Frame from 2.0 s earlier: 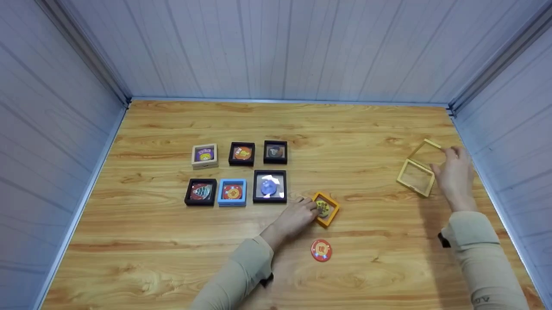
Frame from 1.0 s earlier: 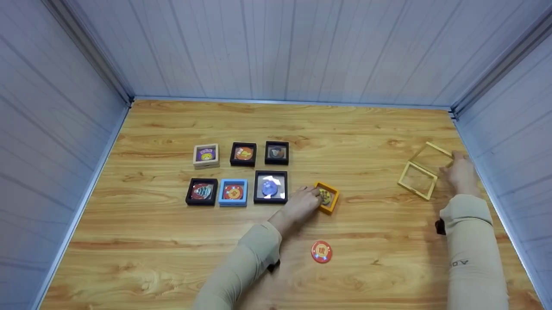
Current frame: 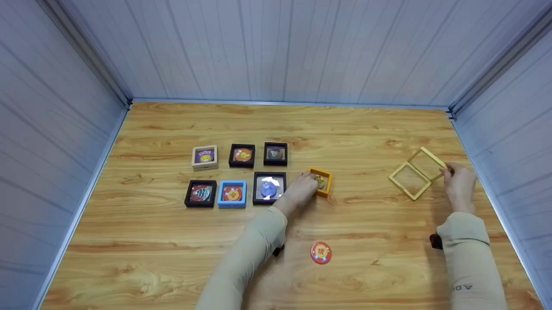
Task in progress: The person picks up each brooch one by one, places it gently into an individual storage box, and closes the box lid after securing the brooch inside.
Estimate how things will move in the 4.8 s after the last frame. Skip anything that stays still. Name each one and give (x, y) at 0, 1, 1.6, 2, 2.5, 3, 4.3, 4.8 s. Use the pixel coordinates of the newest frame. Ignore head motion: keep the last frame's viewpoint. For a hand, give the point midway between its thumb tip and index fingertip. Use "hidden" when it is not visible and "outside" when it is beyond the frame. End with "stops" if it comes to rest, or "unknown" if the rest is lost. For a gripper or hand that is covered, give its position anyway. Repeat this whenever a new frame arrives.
small orange display box with yellow brooch: (318, 183) (311, 164) (309, 158) stops
pale yellow hinged display box: (416, 175) (385, 202) (371, 216) (360, 221) (350, 225) stops
left hand: (311, 185) (309, 168) (307, 163) (308, 161) (308, 159) (317, 160) (326, 245) (324, 254)
right hand: (441, 165) (412, 188) (396, 201) (386, 206) (374, 210) stops

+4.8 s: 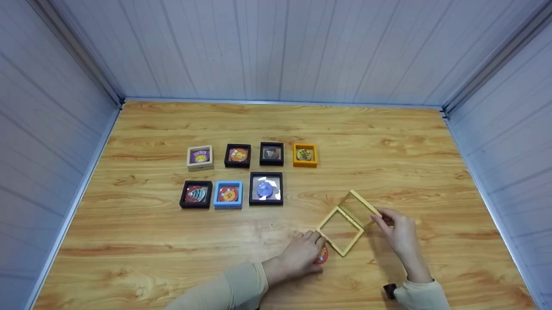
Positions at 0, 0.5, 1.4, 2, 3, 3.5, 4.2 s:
round red brooch: (320, 254) (321, 255) (330, 237) (340, 230) stops
left hand: (321, 254) (321, 251) (329, 235) (340, 228) (333, 231) (321, 233) (319, 230)
right hand: (369, 211) (370, 212) (369, 211) (369, 211) (372, 211) (371, 214) (352, 236)

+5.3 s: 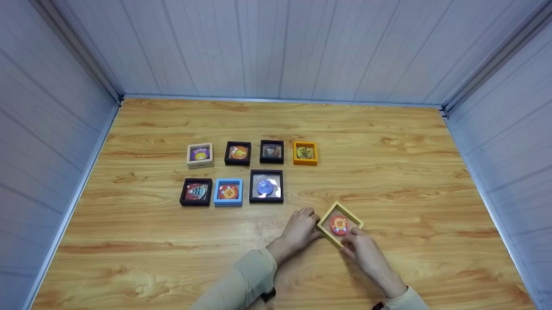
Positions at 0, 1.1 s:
pale yellow hinged display box: (340, 226) (325, 207)
round red brooch: (340, 226) (324, 207)
left hand: (319, 227) (275, 216)
right hand: (339, 245) (334, 223)

